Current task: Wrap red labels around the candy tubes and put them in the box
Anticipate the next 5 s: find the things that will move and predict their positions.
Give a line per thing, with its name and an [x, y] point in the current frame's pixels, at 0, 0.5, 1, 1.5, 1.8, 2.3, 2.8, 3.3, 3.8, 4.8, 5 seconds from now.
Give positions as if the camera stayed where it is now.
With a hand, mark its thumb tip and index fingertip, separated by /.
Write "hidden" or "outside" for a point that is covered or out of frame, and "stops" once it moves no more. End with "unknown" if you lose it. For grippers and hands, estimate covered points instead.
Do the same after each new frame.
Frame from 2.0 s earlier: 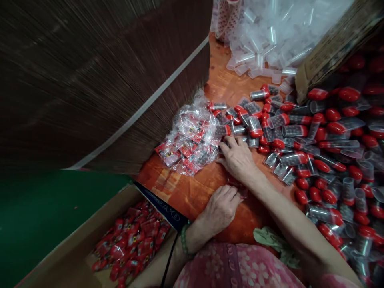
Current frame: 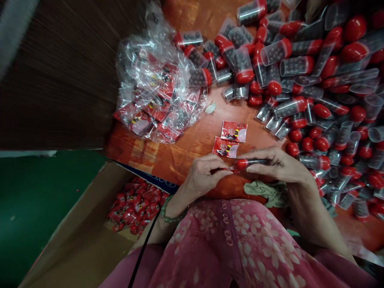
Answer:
clear candy tube with red cap: [251, 163] [252, 167] [244, 166] [241, 165] [248, 165] [250, 163] [258, 163] [249, 154] [248, 156] [244, 159] [246, 156]
red printed label sleeve: [227, 169] [228, 171] [223, 174] [224, 171] [229, 170] [232, 164] [238, 163] [233, 147] [231, 138] [225, 144] [225, 141]
left hand: [232, 171]/[231, 171] [232, 173]/[230, 172] [235, 179]/[229, 179] [239, 180]/[229, 184] [244, 176]/[240, 181] [246, 169]/[239, 177] [253, 165]/[245, 166] [254, 155]/[248, 154] [247, 152]/[242, 157] [245, 157]/[245, 158] [246, 153]/[246, 154]
right hand: [245, 170]/[233, 163] [247, 175]/[241, 173] [237, 176]/[231, 179] [234, 173]/[233, 173] [242, 164]/[238, 167] [248, 167]/[242, 163] [256, 163]/[250, 159] [260, 155]/[250, 147] [246, 161]/[243, 159] [237, 165]/[238, 161] [239, 164]/[236, 160]

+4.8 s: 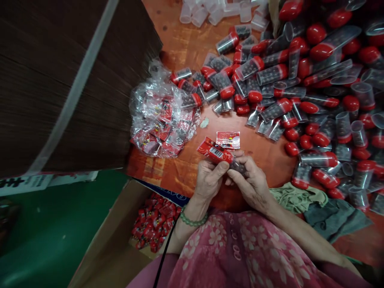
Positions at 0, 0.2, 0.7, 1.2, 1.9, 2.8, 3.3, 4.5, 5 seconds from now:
clear candy tube with red cap: [233, 163] [232, 160] [229, 157] [227, 158] [226, 161] hidden hidden hidden hidden
clear candy tube with red cap: [191, 102] [191, 102] [191, 102] [191, 102] [191, 102] [191, 102] [191, 102] [247, 127] [272, 153]
red printed label sleeve: [215, 152] [214, 149] [217, 146] [212, 148] [221, 159] hidden hidden hidden hidden
red printed label sleeve: hidden hidden hidden hidden hidden [228, 154] [228, 154] [229, 159] [225, 162]
left hand: [229, 161]/[236, 162] [228, 157]/[234, 158] [232, 153]/[240, 155] [228, 149]/[234, 149] [232, 167]/[242, 159] unknown
right hand: [228, 170]/[230, 166] [226, 168]/[226, 165] [230, 170]/[233, 163] [228, 166]/[229, 161] [230, 174]/[240, 168] [232, 165]/[227, 159] [233, 164]/[225, 167] [254, 137]/[255, 124] [270, 159]/[277, 145]

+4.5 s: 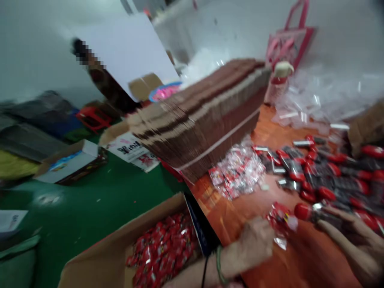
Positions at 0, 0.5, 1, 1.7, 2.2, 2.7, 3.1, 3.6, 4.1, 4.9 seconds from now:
clear candy tube with red cap: [315, 214] [348, 261] [315, 260] [308, 259] [307, 267] [300, 261] [298, 253] [278, 233] [276, 228] [281, 226]
red printed label sleeve: [280, 234] [286, 234] [285, 247] [282, 254] [281, 262] [281, 260] [283, 246] [265, 212] [268, 207] hidden
left hand: [272, 236]/[272, 242] [289, 240]/[288, 239] [289, 252]/[286, 250] [296, 271]/[296, 268] [300, 280]/[301, 287] [296, 277]/[290, 275] [281, 245]/[279, 224] [276, 220]/[275, 218] [276, 218]/[273, 216] unknown
right hand: [325, 230]/[326, 216] [346, 267]/[357, 255] [326, 270]/[314, 260] [308, 264]/[302, 250] [306, 274]/[306, 271] [301, 262]/[305, 255] [306, 253]/[307, 253] [280, 239]/[276, 234] [278, 236]/[273, 230] [281, 232]/[282, 231]

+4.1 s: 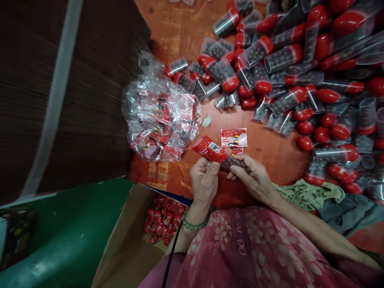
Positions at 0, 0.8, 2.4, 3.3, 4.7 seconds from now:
clear candy tube with red cap: [289, 100] [289, 100] [289, 100] [282, 95] [253, 156]
right hand: [231, 168]/[227, 164] [230, 167]/[232, 162] [283, 193]/[270, 187] [283, 112]/[274, 99] [254, 160]/[252, 155]

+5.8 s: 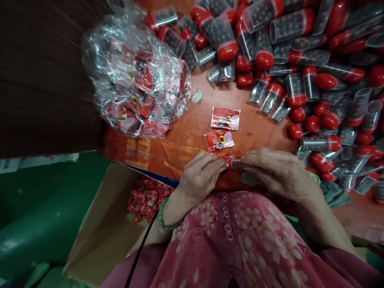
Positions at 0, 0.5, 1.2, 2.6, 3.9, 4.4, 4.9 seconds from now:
clear candy tube with red cap: [240, 163] [236, 158] [233, 158] [215, 149] [217, 144] [216, 143] [214, 141]
red printed label sleeve: [224, 162] [220, 163] [215, 164] [191, 132] [194, 129] [193, 125] [189, 123]
left hand: [225, 167]/[227, 165] [230, 164]/[231, 156] [224, 166]/[225, 158] [199, 138]/[207, 131] [206, 134]/[213, 133] [200, 130]/[207, 133] [198, 130]/[204, 130]
right hand: [250, 171]/[235, 162] [236, 163]/[227, 158] [232, 162]/[230, 153] [214, 157]/[213, 155] [211, 152]/[212, 148] [210, 151]/[211, 149] [210, 150]/[208, 144]

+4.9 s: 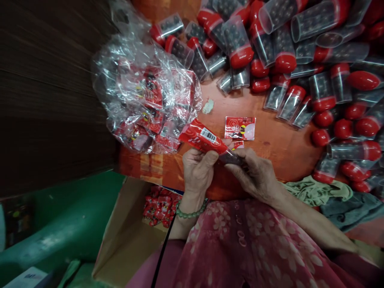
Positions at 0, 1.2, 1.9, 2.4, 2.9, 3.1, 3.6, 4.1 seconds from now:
clear candy tube with red cap: [232, 157] [225, 157] [240, 182] [177, 212] hidden hidden hidden hidden
red printed label sleeve: [203, 138] [205, 146] [234, 176] [174, 213] hidden hidden hidden hidden
red printed label sleeve: hidden hidden hidden [240, 184] [242, 175] [239, 175] [240, 173] [240, 178]
left hand: [217, 152]/[220, 146] [219, 151]/[226, 140] [247, 191]/[255, 194] [194, 217]/[207, 208] [191, 207]/[177, 198] [241, 196]/[237, 183] [236, 183]/[238, 175] [236, 182]/[242, 178]
right hand: [228, 167]/[225, 159] [226, 168]/[224, 155] [236, 206]/[258, 191] [240, 223]/[239, 193] [245, 183]/[242, 168] [249, 178]/[244, 170] [256, 177]/[244, 174] [251, 181]/[243, 181]

